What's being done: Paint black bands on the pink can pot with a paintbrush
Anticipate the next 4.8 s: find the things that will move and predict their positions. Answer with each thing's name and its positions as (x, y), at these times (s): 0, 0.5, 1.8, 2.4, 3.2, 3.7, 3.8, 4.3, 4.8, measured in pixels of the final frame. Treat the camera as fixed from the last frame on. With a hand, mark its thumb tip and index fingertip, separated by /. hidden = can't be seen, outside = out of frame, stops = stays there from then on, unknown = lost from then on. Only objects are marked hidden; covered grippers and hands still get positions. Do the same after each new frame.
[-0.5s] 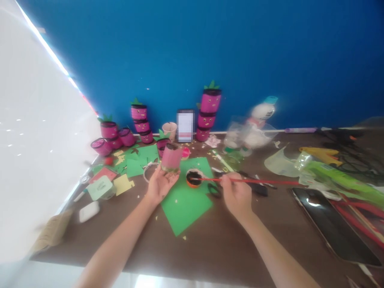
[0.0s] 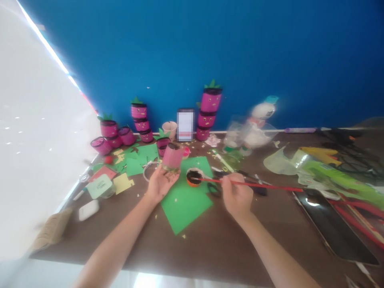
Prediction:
long red paintbrush: (246, 184) (239, 174) (238, 174) (239, 175) (238, 176) (231, 169) stops
left hand: (161, 164)/(172, 164) (167, 167)/(173, 164) (165, 165)/(176, 165) (164, 165)/(175, 165) (165, 166)/(175, 165) (163, 166)/(175, 166) (164, 166)/(176, 165) stops
right hand: (225, 178)/(221, 184) (237, 169)/(228, 173) (237, 171)/(234, 168) (235, 172)/(233, 169) (233, 173)/(230, 169) (238, 166)/(232, 168) (236, 166)/(229, 169) (233, 165)/(230, 170) (234, 171)/(231, 167)

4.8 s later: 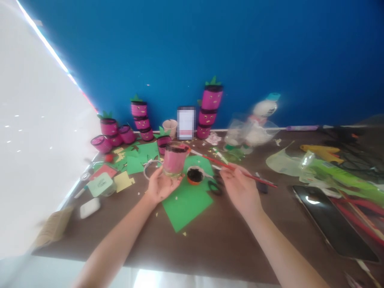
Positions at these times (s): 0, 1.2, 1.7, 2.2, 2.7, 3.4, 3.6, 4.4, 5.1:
pink can pot: (175, 160) (186, 163) (184, 163) (175, 155) (172, 154) (176, 159) (176, 160) (175, 157) (172, 160)
long red paintbrush: (231, 168) (256, 177) (244, 177) (249, 177) (249, 173) (233, 169) stops
left hand: (165, 165)/(179, 165) (174, 172)/(173, 160) (171, 168)/(174, 161) (167, 165)/(170, 160) (161, 163)/(172, 163) (163, 165)/(178, 165) (163, 166)/(179, 167) (164, 164)/(177, 163) (160, 165)/(177, 168)
right hand: (235, 169)/(232, 165) (249, 168)/(237, 174) (228, 171)/(221, 176) (235, 169)/(227, 175) (243, 167)/(241, 167) (237, 165)/(231, 167) (236, 165)/(230, 167) (237, 167)/(237, 167) (235, 166)/(234, 165)

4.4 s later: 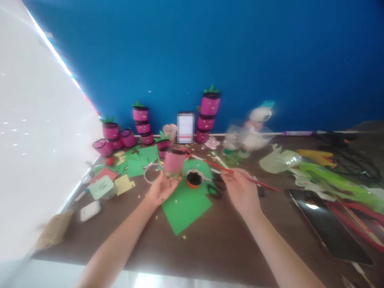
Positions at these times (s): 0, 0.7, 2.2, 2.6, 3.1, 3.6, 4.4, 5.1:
long red paintbrush: (232, 172) (230, 172) (249, 184) (244, 179) (238, 181) (237, 177) stops
left hand: (165, 168)/(177, 167) (160, 169)/(177, 171) (166, 168)/(168, 162) (166, 169)/(171, 165) (165, 168)/(175, 166) (166, 168)/(174, 164) (169, 170)/(173, 165) (167, 169)/(175, 167)
right hand: (234, 171)/(234, 170) (232, 170)/(231, 169) (235, 175)/(225, 182) (240, 173)/(236, 174) (230, 175)/(229, 174) (239, 171)/(234, 174) (236, 171)/(229, 176) (236, 172)/(230, 177)

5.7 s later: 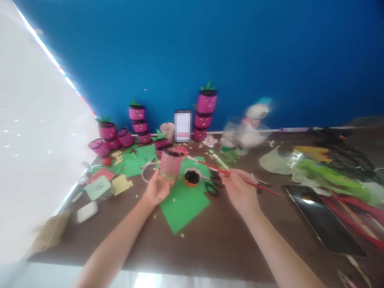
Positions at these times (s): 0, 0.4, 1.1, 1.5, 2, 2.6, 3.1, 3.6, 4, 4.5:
long red paintbrush: (232, 175) (229, 176) (227, 174) (225, 173) (226, 173) (246, 171) (236, 174) (245, 184) (248, 179) (236, 177)
left hand: (159, 167)/(175, 168) (159, 168)/(173, 170) (158, 167)/(174, 171) (158, 168)/(170, 172) (158, 168)/(171, 171) (155, 165)/(167, 162) (160, 164)/(168, 161) (165, 168)/(168, 162) (159, 165)/(171, 165) (161, 166)/(175, 167)
right hand: (231, 174)/(230, 171) (227, 173)/(226, 171) (233, 169)/(227, 173) (231, 169)/(226, 172) (231, 169)/(226, 173) (236, 170)/(230, 169) (219, 174)/(217, 176) (222, 177)/(219, 178) (240, 172)/(236, 173) (231, 173)/(229, 172)

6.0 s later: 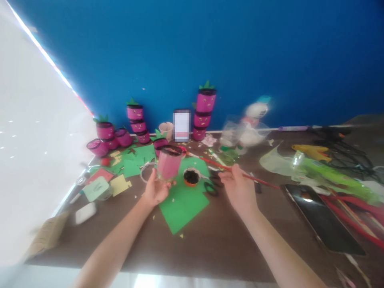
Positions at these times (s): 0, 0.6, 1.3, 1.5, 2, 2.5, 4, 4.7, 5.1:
long red paintbrush: (230, 170) (229, 169) (230, 174) (229, 175) (231, 173) (231, 175) (247, 177) (241, 186) (253, 180)
left hand: (156, 168)/(174, 170) (156, 169)/(174, 170) (157, 167)/(173, 169) (159, 167)/(175, 170) (159, 166)/(173, 169) (162, 166)/(172, 166) (155, 166)/(167, 163) stops
right hand: (235, 165)/(227, 171) (236, 165)/(229, 170) (229, 171)/(228, 170) (227, 173)/(225, 171) (230, 169)/(228, 170) (228, 171)/(225, 171) (236, 170)/(230, 176) (222, 178)/(220, 186) (245, 172)/(239, 175)

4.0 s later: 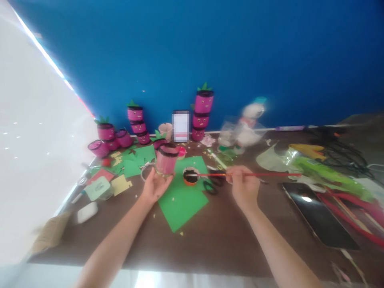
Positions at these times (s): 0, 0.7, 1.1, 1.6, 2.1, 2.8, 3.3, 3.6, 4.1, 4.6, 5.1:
long red paintbrush: (245, 175) (239, 184) (249, 177) (232, 170) (230, 169) (224, 167) (226, 170) (227, 168) (224, 168) (224, 170) (227, 167)
left hand: (155, 166)/(167, 163) (160, 165)/(167, 161) (159, 165)/(169, 163) (157, 165)/(173, 166) (156, 166)/(173, 168) stops
right hand: (234, 168)/(228, 174) (220, 176)/(219, 184) (242, 169)/(237, 173) (234, 166)/(234, 172) (229, 165)/(229, 170) (227, 167)/(228, 169) (228, 168)/(225, 172) (231, 164)/(229, 170) (231, 165)/(229, 170) (229, 165)/(227, 171) (233, 164)/(231, 169)

